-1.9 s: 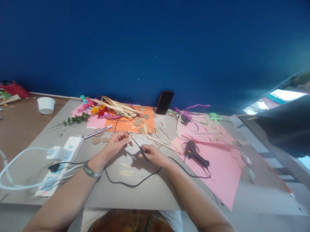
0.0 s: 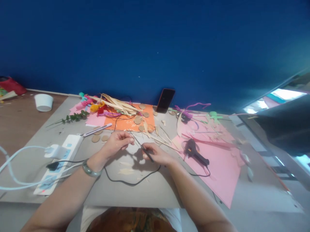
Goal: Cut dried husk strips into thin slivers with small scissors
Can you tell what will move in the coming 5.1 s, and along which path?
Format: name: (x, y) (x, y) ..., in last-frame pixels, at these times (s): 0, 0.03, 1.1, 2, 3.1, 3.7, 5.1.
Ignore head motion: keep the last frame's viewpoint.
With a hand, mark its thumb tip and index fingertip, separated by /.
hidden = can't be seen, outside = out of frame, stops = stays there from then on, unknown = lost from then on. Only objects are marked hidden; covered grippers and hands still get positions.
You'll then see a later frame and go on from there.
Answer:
short pale husk strip: (133, 137) (133, 137) (132, 137) (131, 137) (131, 137) (136, 140) (140, 154)
left hand: (134, 139)/(132, 141) (134, 139)/(132, 141) (133, 136)/(131, 137) (132, 135)/(129, 138) (132, 135)/(129, 137) (137, 140)/(135, 140) (141, 153)/(140, 153)
right hand: (140, 156)/(147, 155) (141, 156)/(147, 155) (139, 155)/(146, 155) (138, 154)/(143, 156) (139, 152)/(146, 154) (139, 148)/(141, 150) (140, 149)/(146, 150)

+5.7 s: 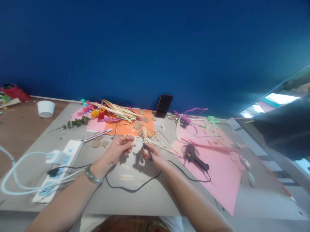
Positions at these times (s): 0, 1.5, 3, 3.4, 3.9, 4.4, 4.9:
small black-handled scissors: (144, 144) (138, 151) (142, 148) (142, 148) (141, 148) (140, 152) (139, 152)
short pale husk strip: (135, 140) (132, 142) (139, 149) (139, 151) (137, 150) (132, 140) (131, 139)
left hand: (135, 144)/(135, 140) (133, 139)/(131, 143) (139, 149)/(139, 150) (138, 149)/(137, 148) (137, 147)/(135, 148) (133, 141)/(131, 143) (132, 141)/(130, 143)
right hand: (143, 150)/(145, 155) (135, 157)/(141, 161) (140, 156)/(144, 158) (139, 154)/(144, 156) (138, 155)/(143, 157) (140, 158)/(141, 161) (138, 160)/(143, 161)

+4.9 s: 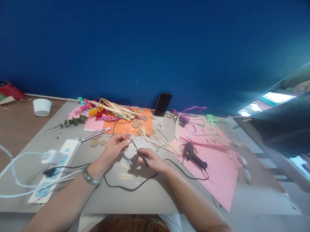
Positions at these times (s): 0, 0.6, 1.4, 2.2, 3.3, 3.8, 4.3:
small black-handled scissors: (138, 151) (138, 151) (150, 140) (156, 134) stops
short pale husk strip: (129, 138) (128, 137) (126, 168) (124, 163) hidden hidden hidden
left hand: (131, 140)/(129, 142) (130, 139)/(128, 142) (129, 158)/(129, 158) (122, 167)/(124, 162) (136, 160)/(141, 161) (133, 158)/(139, 160) unknown
right hand: (136, 159)/(141, 160) (136, 159)/(142, 160) (154, 145)/(148, 152) (154, 135)/(151, 145) stops

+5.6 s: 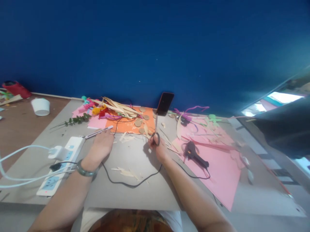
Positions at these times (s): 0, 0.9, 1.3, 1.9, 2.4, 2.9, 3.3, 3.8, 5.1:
small black-handled scissors: (156, 131) (149, 138) (145, 143) (146, 141) (155, 134) (145, 139) (153, 134) (149, 136) (139, 147)
thin pale husk strip: hidden (140, 151) (140, 151) (133, 144) (130, 145) (130, 147) (132, 151) (130, 146) (131, 140)
left hand: (109, 139)/(111, 140) (141, 149)/(139, 151) (143, 152)/(139, 153) (135, 142)/(133, 143) (135, 141)/(131, 143) (134, 142)/(132, 143) (136, 146)/(134, 147) (134, 143)/(131, 144) (135, 138)/(133, 141)
right hand: (154, 134)/(151, 144) (143, 146)/(144, 146) (141, 149)/(144, 150) (141, 146)/(145, 149) (151, 135)/(148, 140) (145, 140)/(141, 147) (149, 136)/(146, 141) (145, 140)/(140, 146) (137, 153)/(141, 157)

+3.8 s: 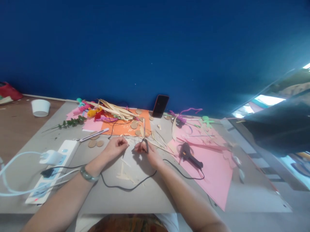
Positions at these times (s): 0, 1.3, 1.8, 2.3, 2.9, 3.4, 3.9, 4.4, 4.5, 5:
small black-handled scissors: (144, 138) (135, 150) (135, 150) (135, 150) (134, 149) (134, 149) (134, 149) (134, 149) (134, 149) (141, 142)
thin pale husk strip: (125, 149) (127, 142) (127, 142) (126, 143) (127, 142) (127, 142) (127, 142) (127, 142) (128, 142) (131, 145)
right hand: (141, 142)/(136, 149) (132, 156)/(137, 159) (132, 156)/(137, 159) (131, 156)/(138, 159) (133, 156)/(136, 160) (132, 156)/(137, 160) (133, 156)/(138, 160) (134, 156)/(137, 161) (134, 156)/(137, 161) (137, 148)/(140, 153)

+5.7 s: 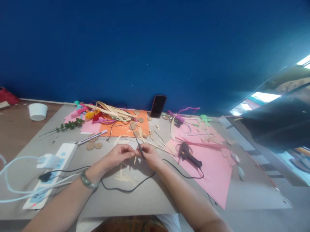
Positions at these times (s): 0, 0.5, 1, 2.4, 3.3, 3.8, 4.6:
small black-handled scissors: (139, 146) (138, 145) (133, 151) (136, 148) (144, 142) (144, 144) (145, 141)
thin pale husk strip: (136, 157) (130, 150) (128, 143) (126, 145) (132, 149) (131, 151) (134, 148)
left hand: (135, 154)/(134, 155) (132, 147)/(129, 149) (128, 143)/(127, 145) (128, 142)/(126, 144) (131, 145)/(129, 146) (134, 147)/(130, 147) (134, 149)/(134, 147)
right hand: (135, 152)/(138, 153) (136, 151)/(137, 154) (131, 158)/(135, 160) (136, 153)/(138, 158) (135, 150)/(139, 150) (135, 151)/(141, 151) (137, 152)/(142, 152)

